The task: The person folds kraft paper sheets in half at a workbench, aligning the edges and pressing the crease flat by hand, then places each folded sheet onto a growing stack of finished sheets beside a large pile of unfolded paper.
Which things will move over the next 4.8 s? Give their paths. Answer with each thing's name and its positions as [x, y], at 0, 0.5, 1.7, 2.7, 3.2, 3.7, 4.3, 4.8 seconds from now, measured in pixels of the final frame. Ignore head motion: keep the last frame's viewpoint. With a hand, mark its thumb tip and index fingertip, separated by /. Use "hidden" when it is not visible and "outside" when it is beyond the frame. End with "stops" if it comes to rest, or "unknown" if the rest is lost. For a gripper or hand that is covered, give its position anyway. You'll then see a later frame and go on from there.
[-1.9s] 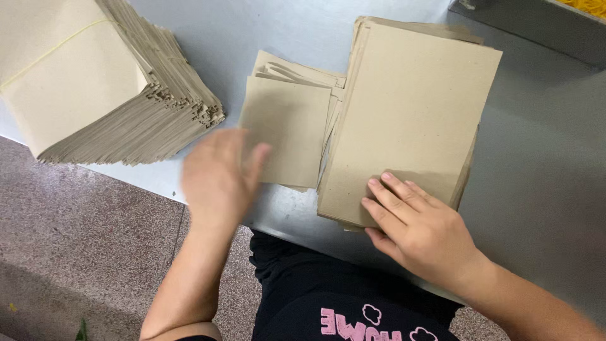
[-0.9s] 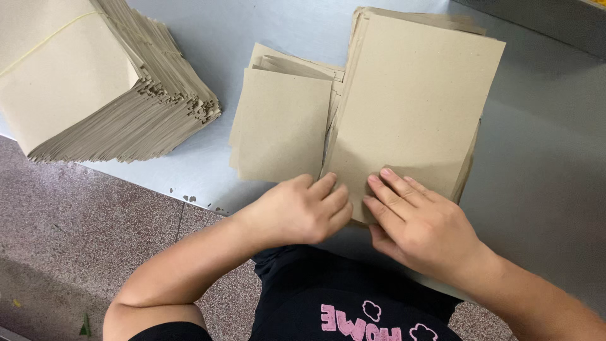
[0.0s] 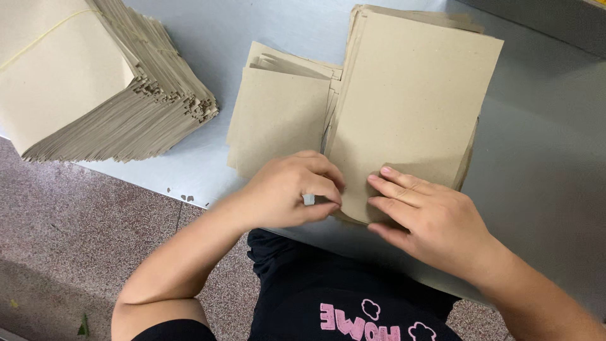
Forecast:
kraft paper sheet: [412, 119] [410, 117] [381, 176] [382, 206] [419, 230] [394, 157] [402, 156] [355, 155]
left hand: [332, 210]/[334, 206] [343, 193]/[308, 107] [356, 161]/[363, 141] [369, 186]/[373, 182] [354, 237]/[314, 240] [317, 150]/[322, 141] [392, 246]/[383, 153] [354, 196]/[368, 181]
right hand: [372, 227]/[375, 204] [387, 213]/[381, 204] [435, 182]/[431, 176] [434, 173]/[435, 153] [453, 158]/[454, 163] [456, 173]/[446, 140] [377, 221]/[385, 211] [357, 217]/[382, 160]

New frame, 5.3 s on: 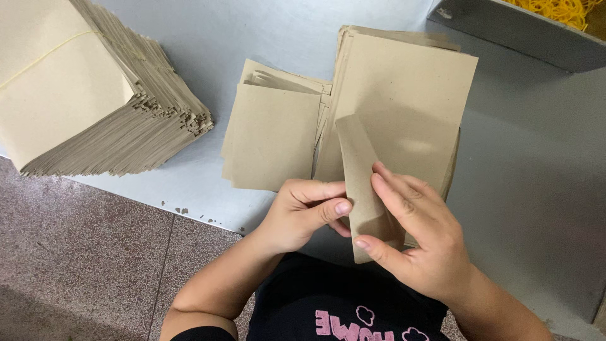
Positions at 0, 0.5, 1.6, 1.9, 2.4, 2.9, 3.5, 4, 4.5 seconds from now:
kraft paper sheet: [365, 185] [362, 188] [347, 178] [349, 173] [212, 117] [275, 129] [285, 139] [236, 121] [250, 110]
kraft paper sheet: hidden hidden [405, 178] [486, 168] [398, 154] [413, 148] [397, 142] [397, 141] [396, 129]
small stack of folded kraft sheets: [275, 128] [275, 128] [275, 128] [275, 128] [275, 128] [275, 124] [282, 133] [231, 118] [248, 108]
left hand: [343, 204]/[359, 187] [342, 212]/[354, 183] [325, 195]/[323, 176] [304, 178]/[306, 163] [200, 178]/[203, 154] [291, 157]/[268, 122] [261, 135]/[223, 102] [237, 144]/[215, 125] [231, 118]/[197, 95]
right hand: [358, 239]/[377, 176] [353, 246]/[371, 180] [414, 213]/[417, 196] [500, 217]/[497, 192] [473, 119]/[476, 97] [371, 202]/[384, 160] [367, 250]/[370, 192] [370, 248]/[364, 198] [404, 205]/[394, 194]

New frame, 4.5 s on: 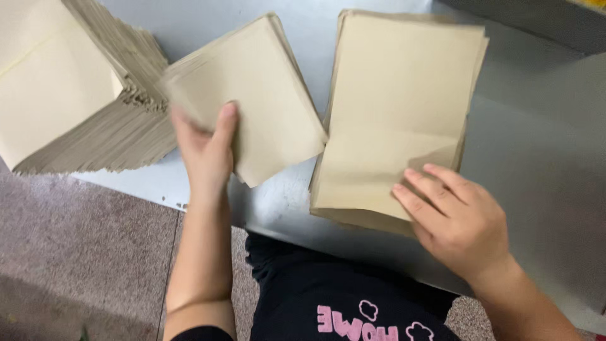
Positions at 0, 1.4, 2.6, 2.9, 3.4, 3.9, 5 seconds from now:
kraft paper sheet: [248, 102] [270, 115] stops
kraft paper sheet: [400, 118] [399, 128] [401, 128] [400, 128] [399, 129] [400, 128] [398, 201]
small stack of folded kraft sheets: [246, 100] [269, 116] stops
left hand: [229, 110]/[194, 87] [339, 205]/[340, 190] [344, 191]/[333, 177] [326, 215]/[338, 182] [320, 214]/[337, 184] [315, 206]/[338, 190] [375, 212]/[386, 178]
right hand: [409, 198]/[397, 187] [386, 224]/[383, 203] [387, 232]/[380, 194] [391, 234]/[381, 193] [390, 228]/[383, 191] [388, 231]/[382, 189] [433, 186]/[446, 145]

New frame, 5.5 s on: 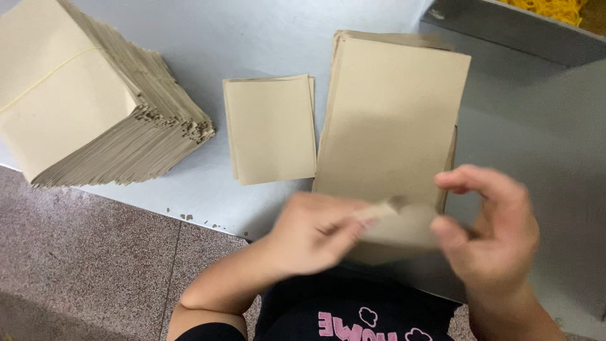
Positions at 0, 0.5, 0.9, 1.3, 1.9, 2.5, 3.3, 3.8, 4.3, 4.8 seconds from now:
kraft paper sheet: [393, 227] [298, 123] [274, 131] [283, 123] stops
kraft paper sheet: [393, 137] [393, 137] [393, 137] [393, 137] [393, 137] [393, 137] [394, 132] [393, 131] [425, 195] [412, 196]
small stack of folded kraft sheets: [272, 130] [272, 130] [272, 130] [283, 124] stops
left hand: [365, 220]/[371, 214] [256, 184]/[276, 192] [246, 167]/[230, 185] [260, 135]/[233, 103] [329, 227]/[344, 205] [327, 230]/[342, 207] [345, 231]/[334, 216] [337, 221]/[352, 201] [351, 223]/[330, 118] [326, 199]/[395, 159]
right hand: [436, 215]/[468, 184] [452, 197]/[469, 186] [365, 238]/[367, 212] [368, 236]/[368, 206] [371, 230]/[369, 203] [371, 232]/[370, 205] [370, 239]/[369, 209] [361, 231]/[366, 207] [455, 254]/[455, 216] [435, 261]/[435, 231]

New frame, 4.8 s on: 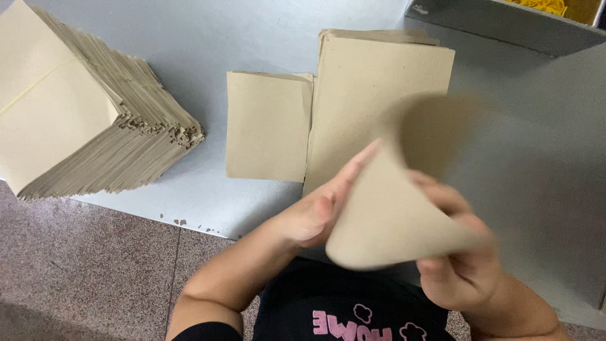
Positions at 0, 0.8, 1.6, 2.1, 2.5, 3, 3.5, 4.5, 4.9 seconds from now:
kraft paper sheet: [398, 194] [383, 211] [358, 266] [313, 137] [266, 126] stops
kraft paper sheet: [374, 99] [374, 99] [374, 99] [374, 99] [374, 99] [374, 99] [374, 99] [377, 134] [386, 132]
left hand: [315, 200]/[386, 156] [357, 215]/[363, 187] [379, 248]/[362, 249] [237, 173]/[242, 192] [238, 155]/[207, 154] [327, 229]/[336, 209] [326, 229]/[326, 217] [332, 222]/[332, 210] [346, 191]/[344, 171]
right hand: [425, 258]/[423, 228] [425, 196]/[427, 184] [371, 223]/[385, 218] [411, 192]/[423, 173] [368, 235]/[369, 203] [374, 227]/[368, 201] [373, 235]/[367, 202] [366, 231]/[369, 205] [358, 235]/[363, 195]

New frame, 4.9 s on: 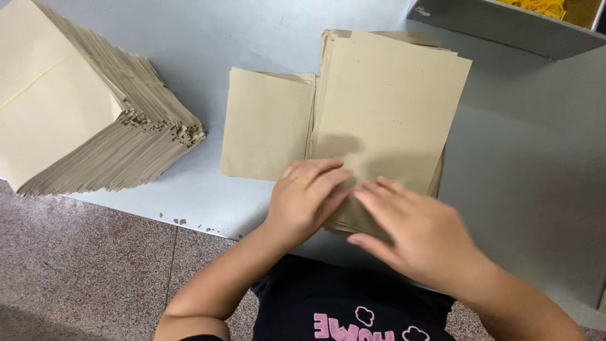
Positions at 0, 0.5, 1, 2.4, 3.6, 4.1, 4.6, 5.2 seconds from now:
kraft paper sheet: [390, 131] [387, 136] [354, 156] [397, 232] [268, 129] stops
kraft paper sheet: hidden hidden [406, 110] [406, 110] [376, 164] [394, 206] [382, 208] [396, 239]
left hand: [347, 191]/[346, 170] [329, 221]/[340, 202] [352, 217]/[325, 133] [322, 252]/[309, 254] [338, 233]/[313, 126] [367, 222]/[385, 191] [361, 214]/[360, 201] [345, 253]/[316, 257]
right hand: [359, 235]/[365, 195] [365, 234]/[364, 198] [401, 213]/[401, 191] [447, 181]/[449, 181] [437, 256]/[426, 250] [454, 192]/[476, 141] [450, 194]/[452, 164] [440, 181]/[448, 189]

